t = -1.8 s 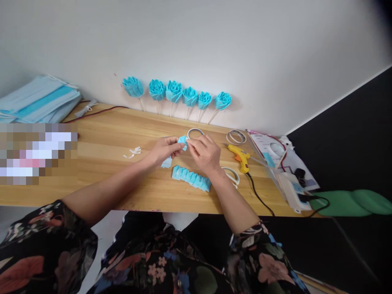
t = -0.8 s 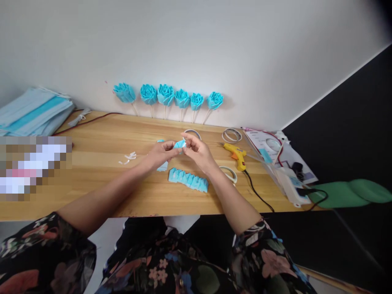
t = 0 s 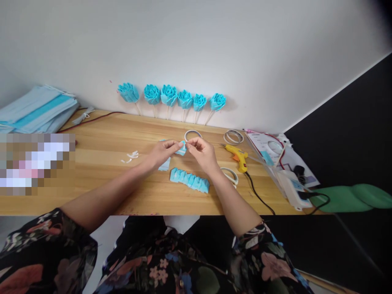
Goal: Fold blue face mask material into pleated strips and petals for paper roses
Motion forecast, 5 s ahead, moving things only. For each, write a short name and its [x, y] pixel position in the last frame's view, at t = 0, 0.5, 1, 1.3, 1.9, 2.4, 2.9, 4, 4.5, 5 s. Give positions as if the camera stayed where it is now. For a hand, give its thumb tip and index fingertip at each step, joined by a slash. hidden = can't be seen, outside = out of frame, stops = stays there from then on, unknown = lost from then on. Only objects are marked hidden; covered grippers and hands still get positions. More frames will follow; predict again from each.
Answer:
folded blue mask petal: [182, 148] [175, 148] [176, 150] [177, 151] [179, 149] [182, 147] [184, 150] [185, 140] [183, 146] [183, 148]
left hand: [185, 145]/[179, 152] [178, 141]/[175, 146] [180, 143]/[177, 147] [182, 144]/[179, 148] [185, 143]/[181, 145] [184, 149]/[177, 153] [185, 152]/[178, 155] [183, 143]/[177, 147] [184, 148]/[177, 151] [187, 152]/[177, 155]
right hand: [186, 145]/[186, 146] [185, 148]/[184, 150] [184, 149]/[184, 150] [184, 149]/[184, 151] [186, 147]/[186, 150] [191, 141]/[192, 137] [191, 140]/[189, 133] [186, 145]/[189, 151] [186, 144]/[184, 147] [183, 147]/[184, 149]

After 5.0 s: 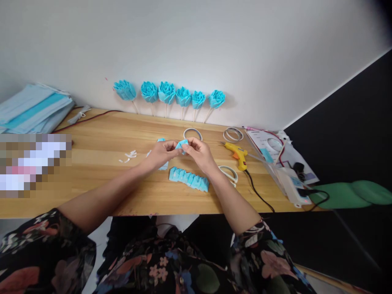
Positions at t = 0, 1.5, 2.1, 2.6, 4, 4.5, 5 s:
left hand: [185, 150]/[176, 153] [181, 146]/[177, 149] [181, 142]/[174, 146] [183, 144]/[175, 149] [181, 145]/[174, 148] [183, 146]/[175, 148] [184, 148]/[176, 150]
right hand: [181, 145]/[183, 147] [192, 137]/[187, 144] [182, 145]/[182, 150] stops

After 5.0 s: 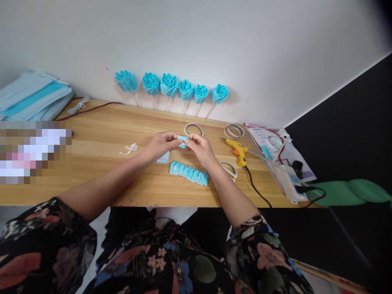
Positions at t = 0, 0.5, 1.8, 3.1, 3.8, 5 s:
right hand: [185, 139]/[186, 144] [185, 139]/[185, 144] [183, 142]/[186, 144] [188, 134]/[184, 141] [190, 133]/[188, 141] [187, 136]/[186, 143]

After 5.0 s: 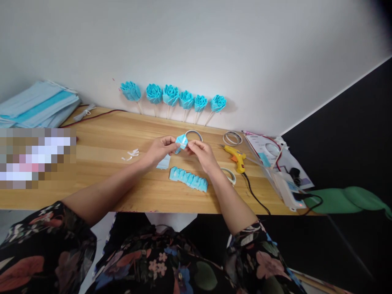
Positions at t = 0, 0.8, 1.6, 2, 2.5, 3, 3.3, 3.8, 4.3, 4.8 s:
left hand: [184, 146]/[176, 148] [182, 142]/[176, 148] [179, 146]/[181, 146] [180, 146]/[182, 146] [179, 148]/[181, 149] [179, 147]/[181, 150] [179, 146]/[180, 148] [178, 138]/[175, 141] [184, 147]/[178, 148] [182, 146]/[176, 150]
right hand: [187, 143]/[186, 149] [185, 146]/[186, 151] [185, 146]/[186, 150] [185, 147]/[185, 151] [184, 149]/[185, 153] [184, 149]/[186, 153] [185, 148]/[186, 152] [186, 145]/[188, 150] [185, 146]/[183, 149] [183, 149]/[185, 152]

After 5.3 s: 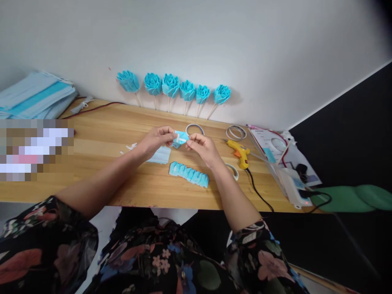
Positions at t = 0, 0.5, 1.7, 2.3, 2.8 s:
folded blue mask petal: [181, 137] [183, 135] [186, 137] [188, 130] [186, 132]
small white tape backing strip: hidden hidden hidden [147, 116] [106, 177]
left hand: [179, 136]/[174, 139] [177, 132]/[174, 133] [179, 141]/[181, 145] [142, 116]/[142, 119] [127, 138]/[129, 141]

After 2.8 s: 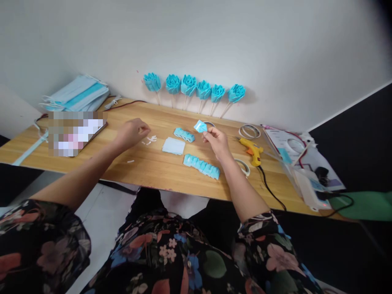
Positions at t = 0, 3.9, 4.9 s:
left hand: [149, 130]/[150, 133] [146, 176]/[154, 181] [201, 126]/[197, 131]

